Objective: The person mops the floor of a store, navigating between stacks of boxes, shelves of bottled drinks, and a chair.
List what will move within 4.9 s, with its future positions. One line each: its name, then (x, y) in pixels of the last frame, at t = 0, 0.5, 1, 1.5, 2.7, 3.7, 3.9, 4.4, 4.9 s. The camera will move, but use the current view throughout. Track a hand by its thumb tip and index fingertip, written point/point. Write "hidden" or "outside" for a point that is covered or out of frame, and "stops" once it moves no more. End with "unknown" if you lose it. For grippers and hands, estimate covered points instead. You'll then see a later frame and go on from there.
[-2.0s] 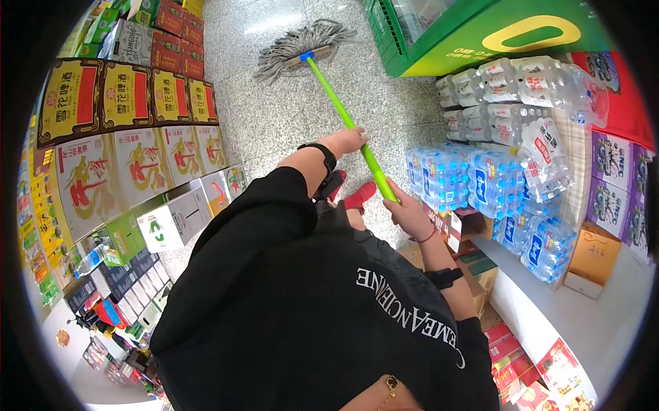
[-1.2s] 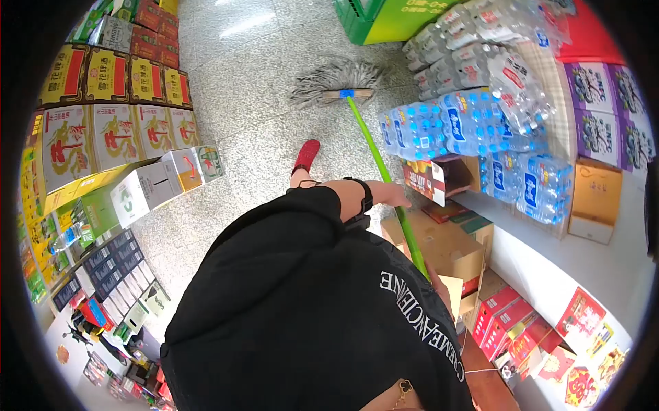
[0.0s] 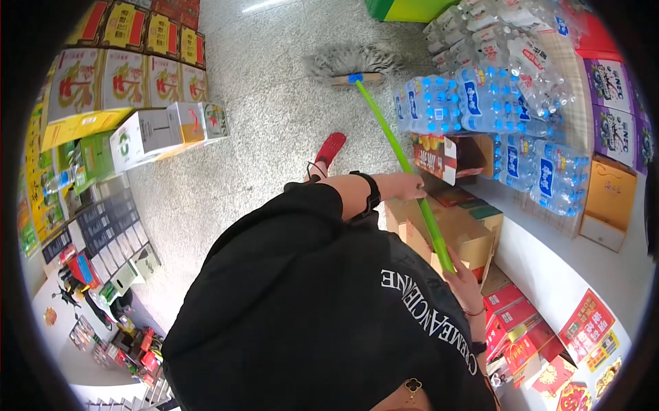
string mop with green handle: (383, 125) (345, 168) (285, 166) (321, 224) (219, 272) (212, 318) (197, 319) (212, 330) (210, 342)
left hand: (424, 197)/(418, 186) (391, 217)/(393, 204) (319, 188)/(320, 181) (363, 287)/(368, 276) (251, 262)/(257, 256) (240, 305)/(243, 294) (217, 303)/(219, 295) (240, 320)/(240, 310) (233, 332)/(233, 322)
right hand: (445, 275)/(449, 248) (424, 296)/(427, 271) (340, 268)/(344, 248) (382, 346)/(386, 330) (289, 315)/(278, 300) (252, 356)/(244, 343) (226, 342)/(220, 332) (254, 357)/(246, 346) (242, 371)/(235, 361)

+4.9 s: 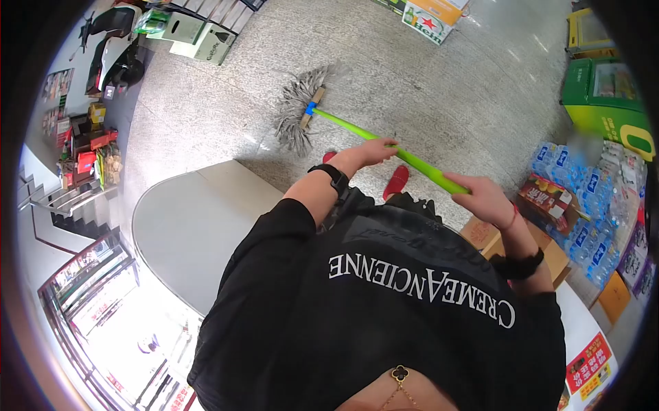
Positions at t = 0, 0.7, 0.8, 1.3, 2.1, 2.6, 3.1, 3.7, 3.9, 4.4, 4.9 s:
string mop with green handle: (350, 127) (213, 111) (212, 109) (181, 92) (128, 106) (118, 96) (114, 91) (155, 26) outside outside outside
left hand: (396, 152)/(396, 144) (254, 125)/(258, 119) (256, 124)/(262, 118) (219, 94)/(227, 94) (139, 104)/(149, 103) (133, 94)/(142, 91) (135, 81)/(143, 85) (171, 33)/(180, 40) (199, 9)/(208, 16) outside outside
right hand: (459, 198)/(449, 175) (246, 144)/(250, 138) (258, 144)/(259, 138) (206, 96)/(208, 94) (137, 104)/(145, 103) (116, 88)/(121, 87) (112, 81)/(119, 80) (123, 48)/(137, 45) (154, 21)/(168, 19) outside outside

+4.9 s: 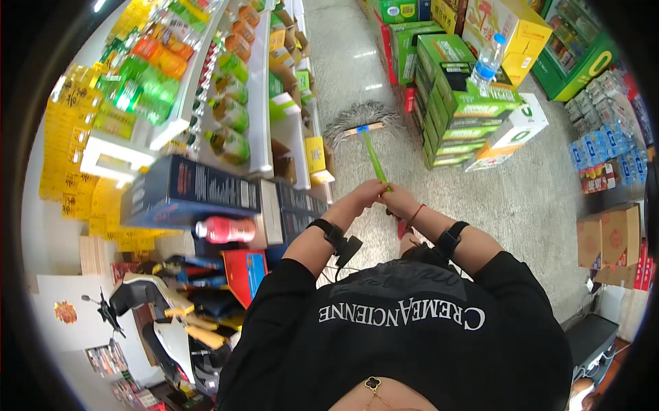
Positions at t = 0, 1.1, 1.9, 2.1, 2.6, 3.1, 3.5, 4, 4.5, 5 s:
string mop with green handle: (371, 152) (320, 5) outside outside outside outside outside outside outside outside
left hand: (388, 185)/(390, 190) (327, 10)/(329, 14) outside outside outside outside outside outside outside outside
right hand: (380, 193)/(379, 194) (324, 13)/(324, 17) outside outside outside outside outside outside outside outside

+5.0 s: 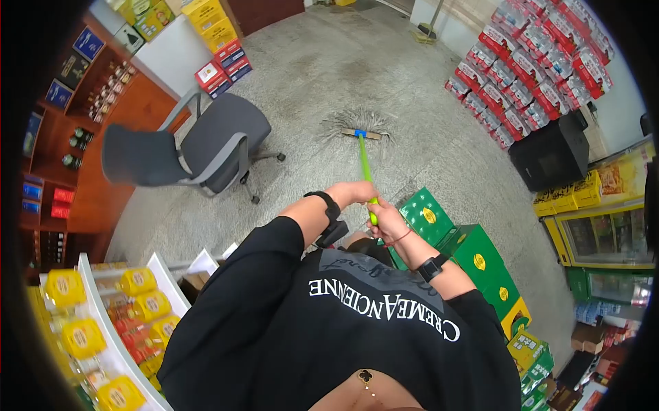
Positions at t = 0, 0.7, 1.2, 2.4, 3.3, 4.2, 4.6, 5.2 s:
string mop with green handle: (364, 159) (391, 52) (398, 15) outside outside outside outside (220, 10)
left hand: (378, 192)/(372, 198) (406, 80)/(401, 86) (415, 33)/(409, 38) outside outside outside outside (228, 10)/(232, 12)
right hand: (370, 205)/(367, 201) (403, 68)/(400, 71) (412, 23)/(410, 26) outside outside outside outside outside/(234, 0)

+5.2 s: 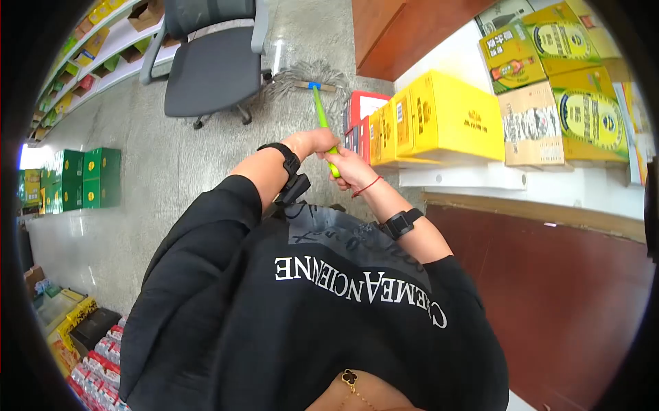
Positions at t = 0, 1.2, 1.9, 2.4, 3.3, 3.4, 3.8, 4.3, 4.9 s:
string mop with green handle: (320, 111) outside outside outside outside outside outside outside outside
left hand: (340, 140)/(331, 149) outside outside outside outside outside outside outside outside
right hand: (325, 154)/(327, 158) outside outside outside outside outside outside outside unknown

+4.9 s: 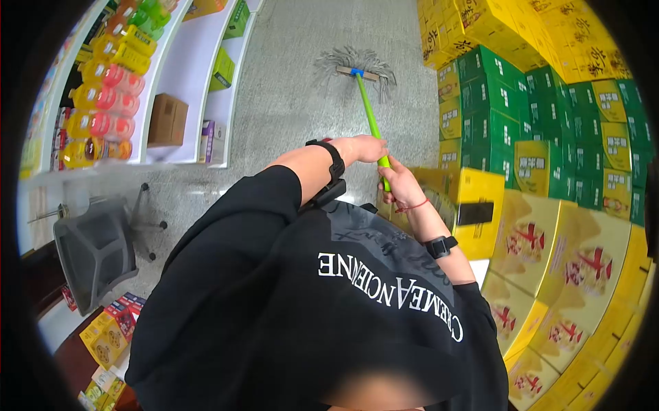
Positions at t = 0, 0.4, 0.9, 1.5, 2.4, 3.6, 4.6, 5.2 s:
string mop with green handle: (368, 108) (400, 37) outside outside outside outside hidden hidden
left hand: (388, 154)/(384, 144) (421, 77)/(414, 80) (440, 18)/(433, 21) outside outside outside unknown
right hand: (381, 170)/(380, 159) (420, 77)/(416, 75) (440, 12)/(436, 12) outside outside outside unknown

